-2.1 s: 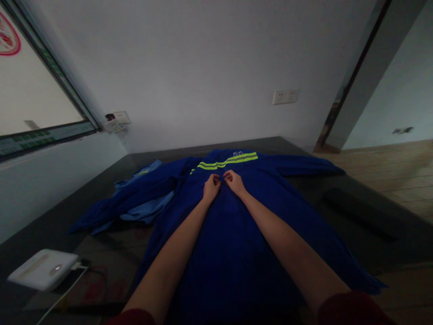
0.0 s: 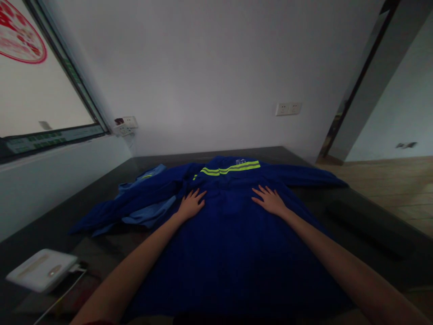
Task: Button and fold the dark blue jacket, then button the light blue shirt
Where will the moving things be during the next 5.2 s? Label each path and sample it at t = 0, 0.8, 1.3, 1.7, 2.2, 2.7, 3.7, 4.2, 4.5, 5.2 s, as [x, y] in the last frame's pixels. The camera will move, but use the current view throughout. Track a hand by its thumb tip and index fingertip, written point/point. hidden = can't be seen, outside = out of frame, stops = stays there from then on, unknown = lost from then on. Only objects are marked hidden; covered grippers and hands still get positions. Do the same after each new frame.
dark blue jacket with yellow stripes: [230, 218] [229, 208] [229, 214] stops
left hand: [204, 201]/[206, 192] [205, 194]/[208, 187] [217, 196]/[222, 195] [221, 197]/[223, 195] [222, 199]/[223, 197] [222, 197]/[223, 197] stops

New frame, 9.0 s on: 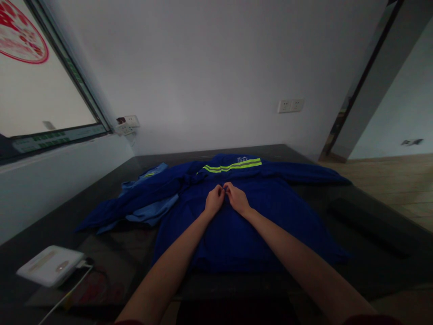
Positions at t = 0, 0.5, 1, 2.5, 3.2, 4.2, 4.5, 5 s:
left hand: [223, 190]/[224, 194] [223, 189]/[224, 193] [226, 193]/[226, 195] [220, 205]/[225, 204] [230, 220]/[227, 219] [229, 208]/[229, 209] [230, 209]/[229, 211] [228, 206]/[227, 208]
right hand: [228, 192]/[223, 189] [229, 191]/[227, 187] [228, 190]/[226, 187] [224, 222]/[224, 218] [240, 216]/[237, 211] [236, 208]/[230, 199] [237, 205]/[233, 201] [235, 204]/[232, 201]

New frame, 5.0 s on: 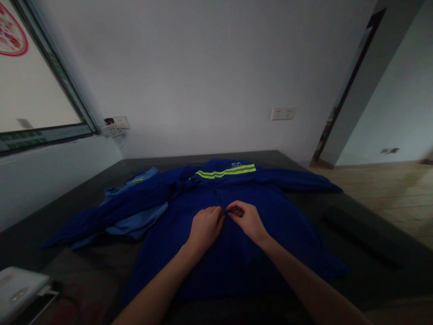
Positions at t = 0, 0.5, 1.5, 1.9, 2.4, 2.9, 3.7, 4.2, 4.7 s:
left hand: [222, 217]/[221, 218] [220, 214]/[222, 216] [226, 218]/[227, 222] [224, 212]/[223, 221] [224, 213]/[224, 221] [226, 218]/[222, 222] [223, 214]/[219, 219] [226, 214]/[221, 220] [214, 200]/[209, 207]
right hand: [230, 214]/[226, 211] [228, 213]/[228, 210] [229, 218]/[230, 221] [224, 214]/[229, 219] [224, 210]/[232, 214] [226, 208]/[231, 214] [224, 212]/[228, 212] [224, 212]/[226, 214] [215, 240]/[214, 225]

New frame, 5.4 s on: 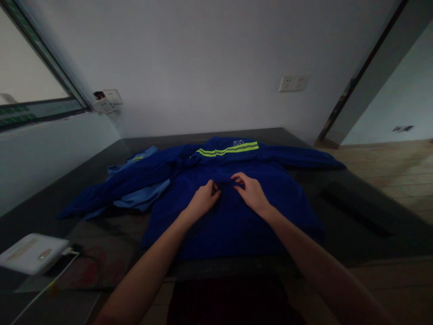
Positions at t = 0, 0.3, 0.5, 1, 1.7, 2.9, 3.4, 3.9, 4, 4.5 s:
left hand: [219, 192]/[219, 191] [222, 199]/[225, 196] [229, 204]/[229, 199] [226, 204]/[226, 202] [224, 187]/[221, 191] [225, 188]/[224, 189] stops
right hand: [236, 186]/[230, 179] [240, 180]/[235, 177] [239, 181]/[233, 178] [232, 194]/[225, 179] [237, 179]/[238, 174] [230, 184]/[227, 183] [230, 186]/[224, 185] [230, 181]/[228, 188] [229, 184]/[228, 188] [231, 188]/[230, 189]

